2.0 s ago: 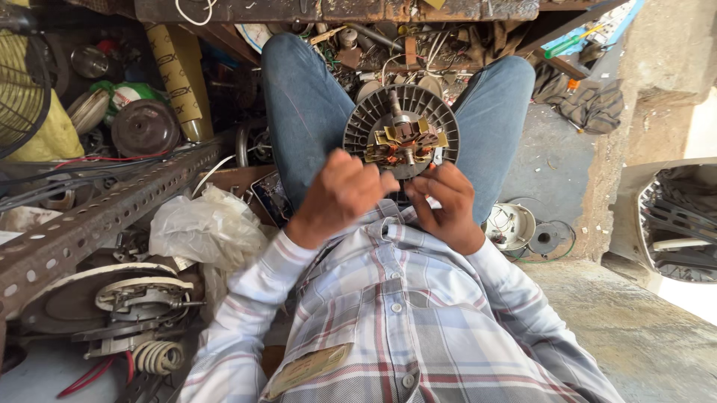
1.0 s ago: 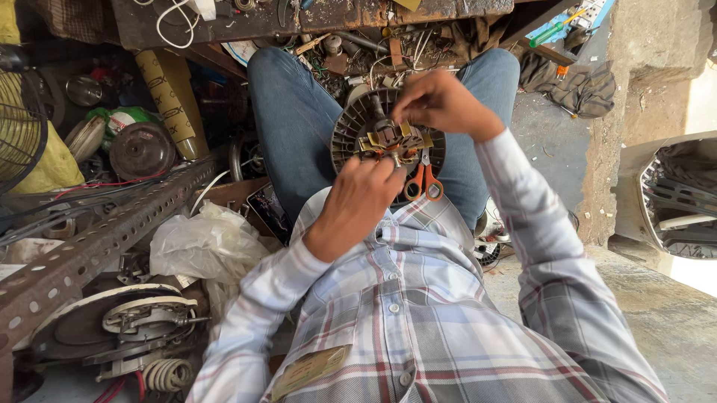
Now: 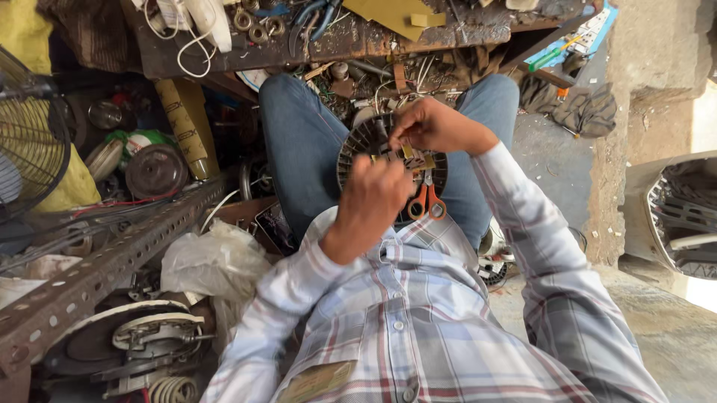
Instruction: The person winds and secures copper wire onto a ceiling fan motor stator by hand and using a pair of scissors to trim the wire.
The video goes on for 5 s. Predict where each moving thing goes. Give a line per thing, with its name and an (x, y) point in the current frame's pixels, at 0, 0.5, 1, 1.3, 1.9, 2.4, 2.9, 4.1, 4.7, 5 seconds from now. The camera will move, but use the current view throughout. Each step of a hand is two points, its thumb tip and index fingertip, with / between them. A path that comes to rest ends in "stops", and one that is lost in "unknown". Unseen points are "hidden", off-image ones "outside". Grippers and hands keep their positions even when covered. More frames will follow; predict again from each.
left hand: (414, 189)/(403, 187) (382, 149)/(373, 148) (362, 131)/(346, 128) (383, 98)/(371, 97) (409, 224)/(400, 221) (381, 123)/(370, 119) (401, 175)/(399, 176) (400, 203)/(397, 209) (384, 103)/(372, 104) (410, 113)/(405, 118)
right hand: (401, 147)/(393, 142) (401, 199)/(396, 173) (399, 201)/(396, 177) (419, 181)/(421, 175) (416, 133)/(405, 129) (412, 204)/(409, 186) (401, 146)/(395, 140) (407, 145)/(402, 141) (416, 178)/(427, 176) (400, 121)/(401, 118)

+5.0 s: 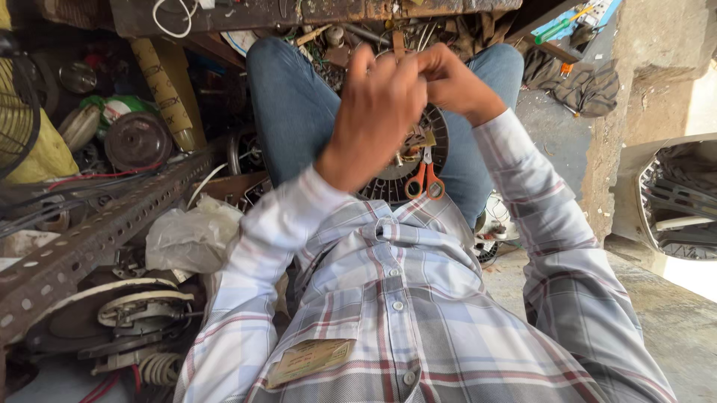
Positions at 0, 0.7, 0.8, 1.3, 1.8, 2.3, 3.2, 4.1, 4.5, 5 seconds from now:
fan motor stator with shaft and yellow insulation: (412, 140) (389, 141) (392, 141) (390, 136) (394, 143) (394, 131) (396, 144) (396, 144) (392, 144) (390, 142)
left hand: (412, 85)/(405, 91) (379, 111)/(370, 110) (385, 88)/(374, 86) (402, 182)/(399, 188) (375, 99)/(366, 97) (417, 156)/(408, 162) (414, 74)/(402, 78) (373, 91)/(364, 90) (385, 100)/(374, 98) (379, 93)/(364, 87)
right hand: (400, 94)/(400, 90) (402, 188)/(398, 157) (412, 149)/(419, 141) (409, 115)/(404, 108) (403, 179)/(402, 160) (414, 120)/(409, 117) (395, 104)/(399, 98) (419, 141)/(424, 143) (386, 152)/(403, 107) (397, 134)/(407, 98)

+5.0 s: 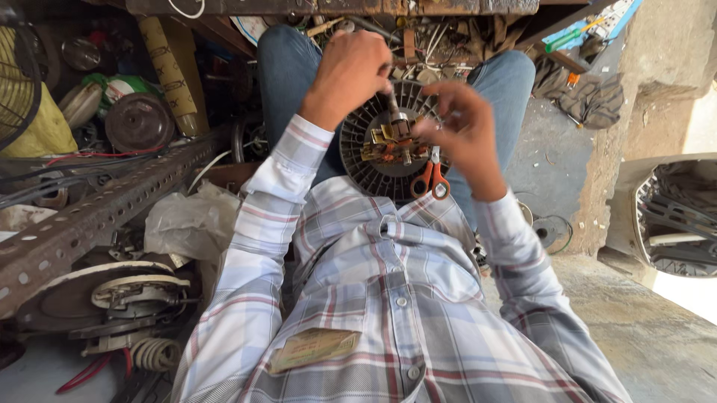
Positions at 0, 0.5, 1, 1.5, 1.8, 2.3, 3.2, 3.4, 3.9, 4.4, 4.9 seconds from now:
fan motor stator with shaft and yellow insulation: (400, 135) (402, 131) (404, 130) (415, 180) (434, 214) (443, 227) (398, 147) (396, 144) (389, 139) (392, 142) (420, 141)
thin copper wire: hidden hidden (330, 92) (281, 109) (245, 116) (186, 140) hidden hidden hidden hidden hidden
left hand: (391, 86)/(376, 79) (409, 77)/(391, 74) (410, 166)/(408, 171) (390, 239)/(375, 247) (399, 259)/(391, 256) (405, 275)/(395, 272) (394, 106)/(377, 98) (375, 122)/(358, 114) (390, 97)/(370, 88) (380, 77)/(362, 74) (428, 96)/(411, 103)
right hand: (408, 128)/(420, 92) (401, 114)/(406, 110) (420, 117)/(411, 112) (421, 204)/(427, 195) (436, 239)/(446, 238) (440, 253)/(446, 252) (403, 181)/(410, 160) (409, 172)/(411, 160) (413, 151)/(418, 151) (408, 155)/(412, 150) (413, 103)/(404, 91)

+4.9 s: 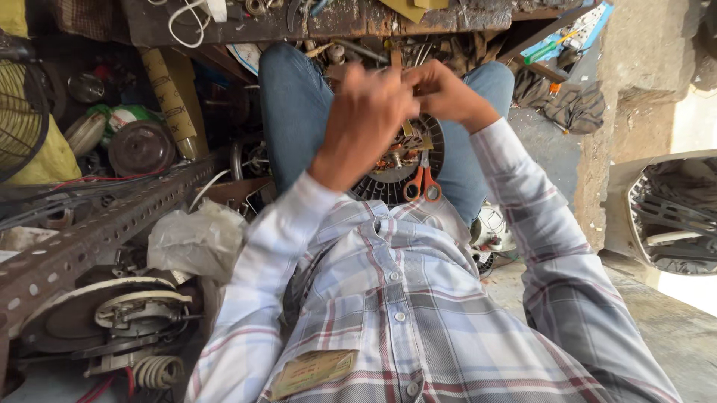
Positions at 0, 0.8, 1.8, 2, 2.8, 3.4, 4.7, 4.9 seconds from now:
fan motor stator with shaft and yellow insulation: (409, 135) (409, 135) (388, 148) (389, 147) (389, 147) (389, 147) (389, 144) (395, 145)
left hand: (411, 105)/(394, 113) (381, 87)/(366, 84) (376, 114)/(364, 108) (386, 98)/(374, 86) (378, 84)/(365, 80) (402, 207)/(395, 201) (393, 211)/(384, 208) (377, 148)/(360, 152)
right hand: (398, 113)/(389, 103) (415, 135)/(427, 135) (399, 180)/(406, 162) (406, 98)/(418, 108) (395, 130)/(409, 107) (401, 112)/(395, 106) (405, 156)/(398, 138) (398, 183)/(396, 156)

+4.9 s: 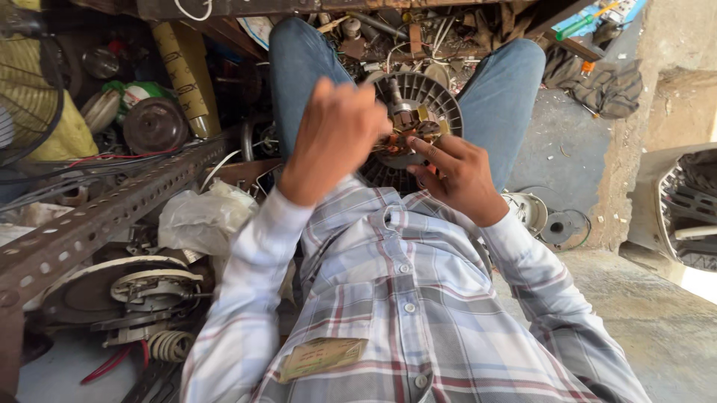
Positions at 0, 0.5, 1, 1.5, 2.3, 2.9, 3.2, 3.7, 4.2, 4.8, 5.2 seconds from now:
fan motor stator with shaft and yellow insulation: (408, 127) (402, 125) (407, 125) (401, 127) (402, 129) (401, 127) (404, 126) (427, 129) (405, 122) (412, 123) (399, 125)
thin copper wire: (327, 116) (321, 103) (314, 89) hidden hidden (321, 114) (321, 113) (322, 110) (322, 108) (322, 97) (322, 89)
left hand: (388, 129)/(370, 134) (429, 43)/(418, 38) (394, 167)/(384, 170) (428, 39)/(415, 38) (397, 61)/(381, 66) (404, 193)/(398, 193) (387, 103)/(372, 104) (421, 114)/(414, 118) (400, 160)/(388, 164) (427, 49)/(420, 51) (403, 175)/(393, 180)
right hand: (410, 167)/(408, 138) (407, 84)/(410, 70) (416, 164)/(408, 142) (409, 85)/(407, 77) (413, 168)/(416, 150) (424, 134)/(427, 119) (410, 175)/(405, 149) (408, 100)/(402, 92) (411, 166)/(406, 150) (406, 90)/(408, 81) (423, 144)/(415, 133)

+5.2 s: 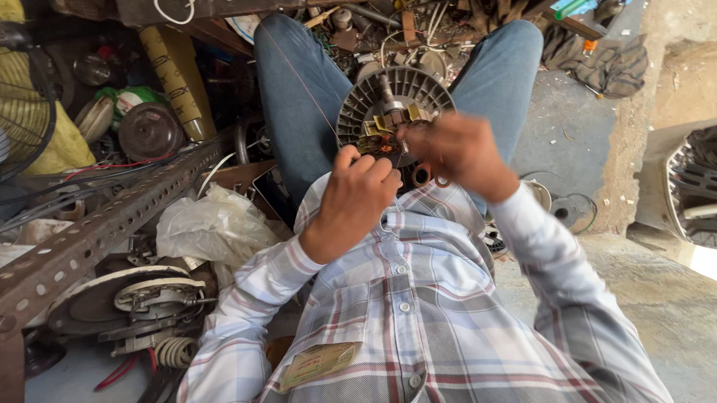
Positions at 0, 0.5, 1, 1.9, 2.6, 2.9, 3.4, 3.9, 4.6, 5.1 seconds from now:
fan motor stator with shaft and yellow insulation: (393, 127) (401, 119) (397, 122) (399, 126) (397, 126) (397, 124) (394, 125) (394, 125) (395, 128) (421, 124)
thin copper wire: (310, 95) (315, 88) (307, 104) hidden (308, 109) (314, 98) (312, 96) (318, 109) hidden hidden
left hand: (398, 179)/(388, 185) (417, 155)/(404, 150) (412, 178)/(405, 155) (374, 78)/(359, 75) (411, 195)/(403, 191) (417, 169)/(415, 165) (427, 179)/(423, 140) (415, 190)/(407, 171) (385, 89)/(370, 84) (413, 125)/(407, 132)
right hand: (419, 145)/(410, 134) (429, 119)/(431, 115) (412, 84)/(415, 77) (409, 154)/(421, 153) (432, 92)/(437, 86) (422, 155)/(411, 144) (426, 95)/(429, 86) (411, 99)/(408, 92) (403, 170)/(403, 144) (405, 88)/(401, 80)

